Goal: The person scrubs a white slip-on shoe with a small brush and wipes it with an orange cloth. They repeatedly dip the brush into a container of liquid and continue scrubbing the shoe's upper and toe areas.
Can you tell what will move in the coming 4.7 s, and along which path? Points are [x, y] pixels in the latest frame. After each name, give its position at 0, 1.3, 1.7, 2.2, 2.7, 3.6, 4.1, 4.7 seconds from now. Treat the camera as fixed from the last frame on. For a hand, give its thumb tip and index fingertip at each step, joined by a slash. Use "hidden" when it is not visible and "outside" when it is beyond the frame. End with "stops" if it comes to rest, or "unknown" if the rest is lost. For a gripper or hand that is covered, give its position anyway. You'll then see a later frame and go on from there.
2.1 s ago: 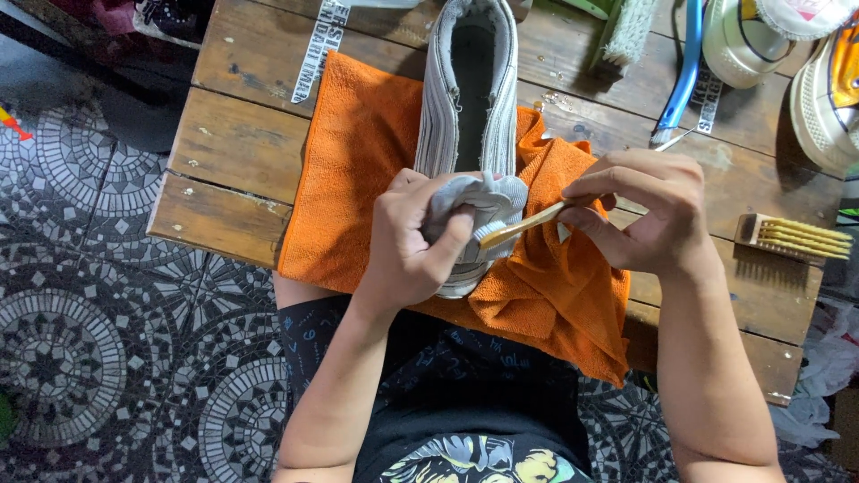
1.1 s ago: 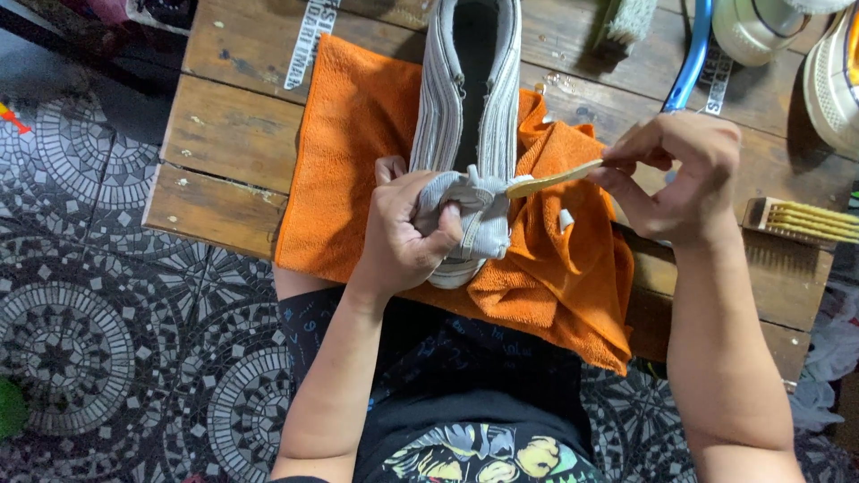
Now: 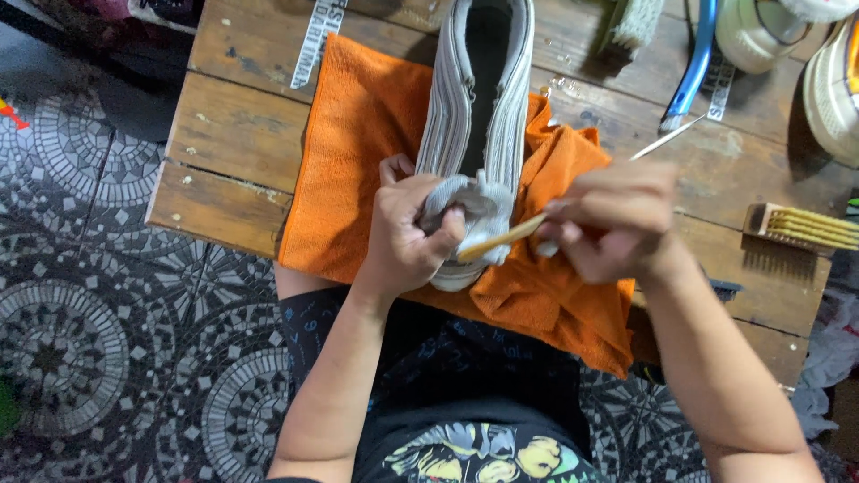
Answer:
wooden toothbrush: [526, 228] [527, 219] [600, 43] outside outside outside hidden hidden
left hand: [463, 218]/[460, 227] [466, 216]/[458, 222] [455, 210]/[437, 237] [450, 210]/[432, 236] [449, 211]/[440, 232] [449, 210]/[435, 233] [450, 210]/[433, 236] [449, 208]/[441, 233]
right hand: [548, 208]/[556, 218] [549, 204]/[556, 221] [618, 69]/[634, 74] outside outside outside outside outside

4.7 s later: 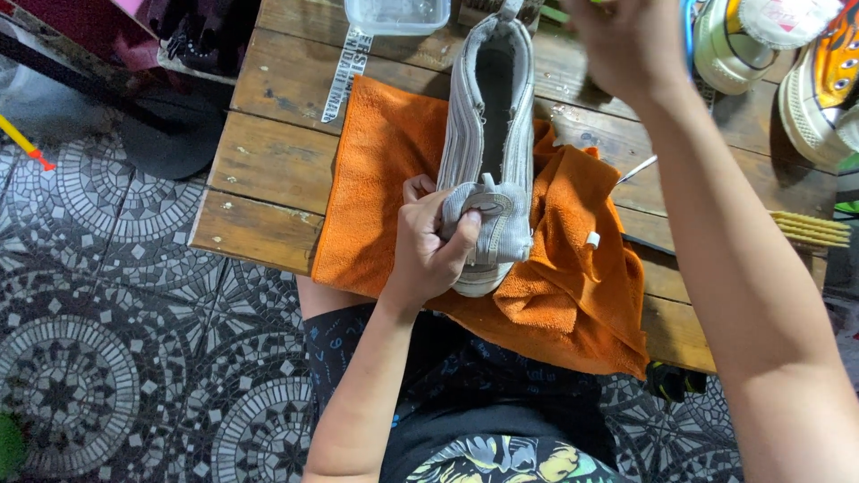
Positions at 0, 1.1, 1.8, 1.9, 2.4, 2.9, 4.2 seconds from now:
wooden toothbrush: hidden [553, 211] [544, 222] [525, 238] [567, 218] [546, 229] [523, 224]
left hand: [474, 215]/[466, 239] [527, 252]/[508, 193] [527, 255]/[508, 198] stops
right hand: outside [576, 212]/[572, 226] [564, 222]/[560, 234] [568, 217]/[553, 235] [574, 218]/[584, 220] [567, 220]/[580, 229] [556, 212]/[557, 227]

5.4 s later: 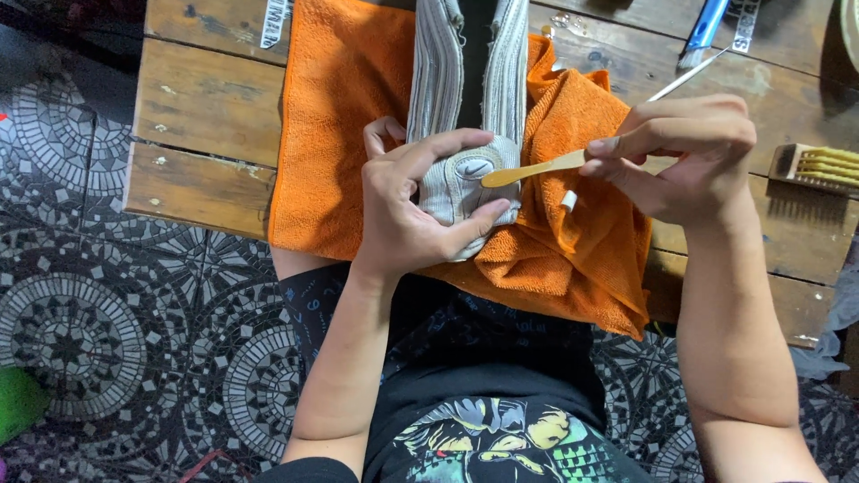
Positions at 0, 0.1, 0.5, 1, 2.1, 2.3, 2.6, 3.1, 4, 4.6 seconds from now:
wooden toothbrush: [564, 162] [547, 184] [572, 167] [573, 161] [531, 158] [562, 148] [571, 145] [516, 169] [511, 160] [510, 198]
left hand: [512, 209]/[490, 149] [513, 213]/[491, 149] [512, 213]/[489, 149] [508, 209]/[488, 148] [510, 212]/[493, 154] [511, 212]/[495, 154] [510, 210]/[494, 152] [507, 211]/[489, 129] [504, 214]/[490, 132] [507, 214]/[486, 137]
right hand: [568, 165]/[602, 177] [556, 179]/[582, 190] [569, 168]/[602, 174] [560, 162]/[588, 168] [541, 162]/[568, 169] [562, 155]/[590, 164] [570, 149]/[600, 160] [536, 170]/[556, 175] [539, 165]/[548, 176] [555, 170]/[555, 187]

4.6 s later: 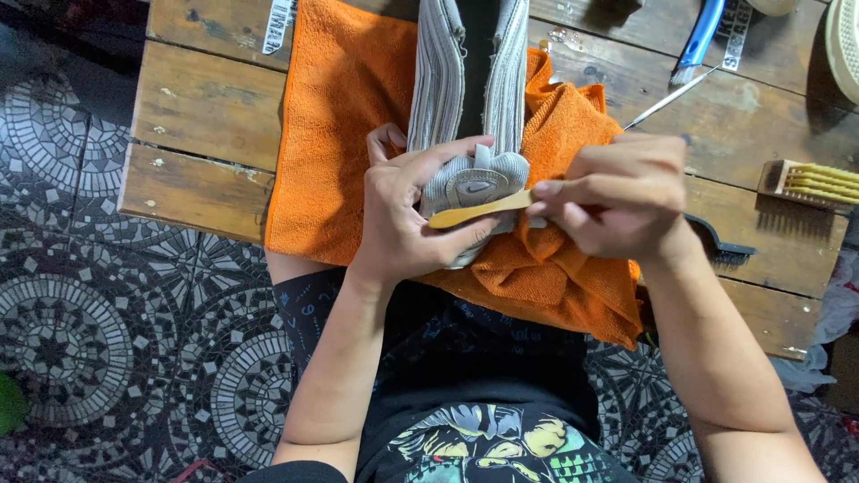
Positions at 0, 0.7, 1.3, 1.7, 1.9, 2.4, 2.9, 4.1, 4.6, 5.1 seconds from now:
white slip-on shoe: [468, 105] [470, 100] [468, 97] [468, 88] [468, 87] [467, 89] [466, 94] [464, 103] stops
wooden toothbrush: [510, 203] [620, 113] stops
orange cloth: [526, 228] [526, 228] [535, 206] [524, 196] [519, 204] [512, 214] [512, 206] [508, 213] [510, 216] [513, 241]
left hand: [504, 219]/[485, 142] [503, 203]/[459, 117] [465, 170]/[485, 157] [513, 211]/[490, 154] [510, 208]/[494, 155] [500, 209]/[493, 152] [514, 223]/[494, 148] [517, 227]/[493, 147] [511, 223]/[492, 147] [516, 232]/[494, 148]
right hand: [552, 177]/[552, 193] [562, 174]/[561, 172] [606, 174]/[596, 162] [523, 166]/[552, 136] [512, 164]/[514, 157] [506, 180]/[504, 185] [505, 161]/[509, 164] [506, 171]/[502, 185] [502, 168]/[499, 183] [491, 198]/[493, 212]

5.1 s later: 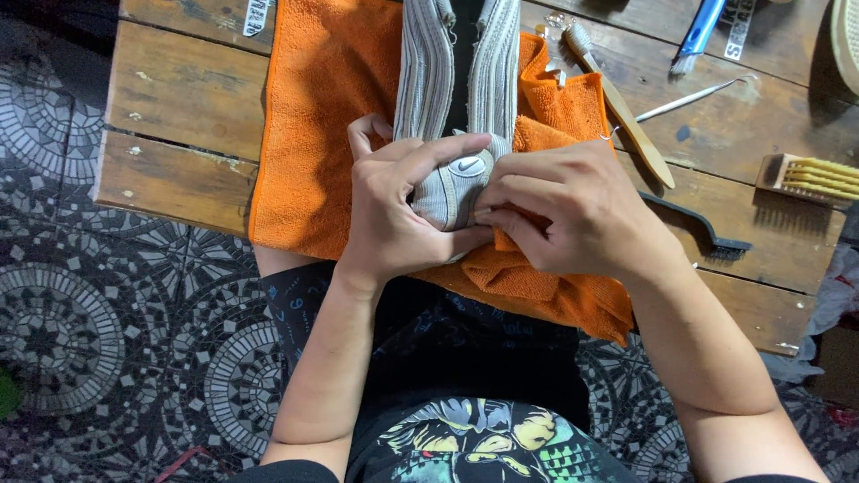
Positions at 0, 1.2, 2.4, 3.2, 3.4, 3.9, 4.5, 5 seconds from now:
white slip-on shoe: [456, 99] [453, 95] [454, 99] [455, 99] [455, 96] [452, 92] [454, 76] [457, 76]
orange cloth: [505, 239] [508, 216] [511, 214] [502, 212] [496, 224] [485, 216] [507, 201] [489, 228]
left hand: [509, 229]/[486, 141] [493, 209]/[484, 140] [489, 201]/[488, 154] [469, 172]/[473, 127] [470, 172]/[471, 128] [466, 166]/[468, 122] [479, 180]/[433, 76] [486, 184]/[476, 140]
right hand: [482, 194]/[484, 209] [500, 170]/[497, 174] [493, 178]/[502, 164] [490, 157]/[489, 156] [489, 188]/[474, 204] [480, 180]/[478, 182] [511, 132]/[503, 133] [477, 165]/[463, 167]

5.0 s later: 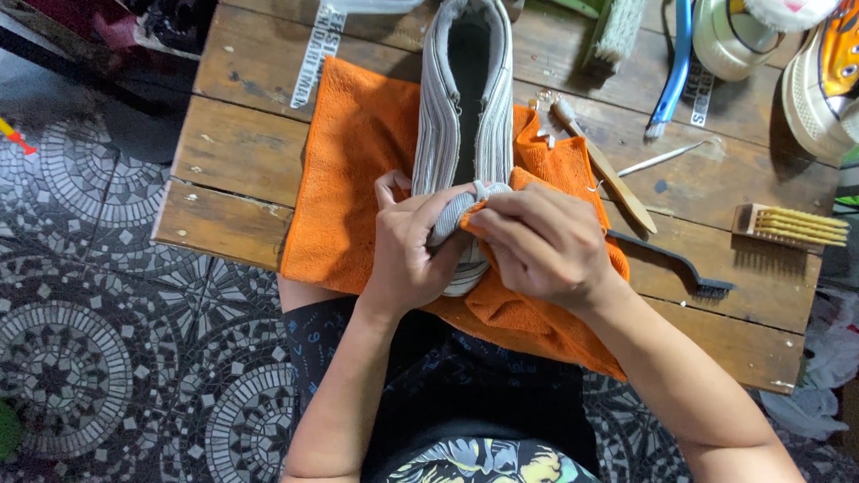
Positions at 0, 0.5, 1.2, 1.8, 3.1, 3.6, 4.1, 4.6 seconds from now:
white slip-on shoe: [463, 141] [464, 138] [464, 141] [460, 142] [462, 141] [459, 158] [460, 160] [461, 136]
wooden toothbrush: [603, 165] [603, 165] [603, 165] [603, 165] [580, 150] [620, 112] [606, 120] [535, 182]
orange cloth: [490, 262] [480, 243] [498, 244] [493, 248] [521, 237] stops
left hand: [487, 226]/[479, 191] [480, 222]/[476, 197] [481, 223]/[483, 204] [473, 215]/[484, 191] [482, 237]/[468, 217] [449, 330]/[479, 325] [451, 310]/[463, 290] [456, 186]/[451, 169]
right hand: [480, 209]/[468, 211] [475, 211]/[466, 209] [515, 198]/[503, 211] [481, 215]/[481, 217] [585, 172]/[597, 162] [611, 125]/[633, 118] [606, 126]/[627, 126] [547, 185]/[545, 171]

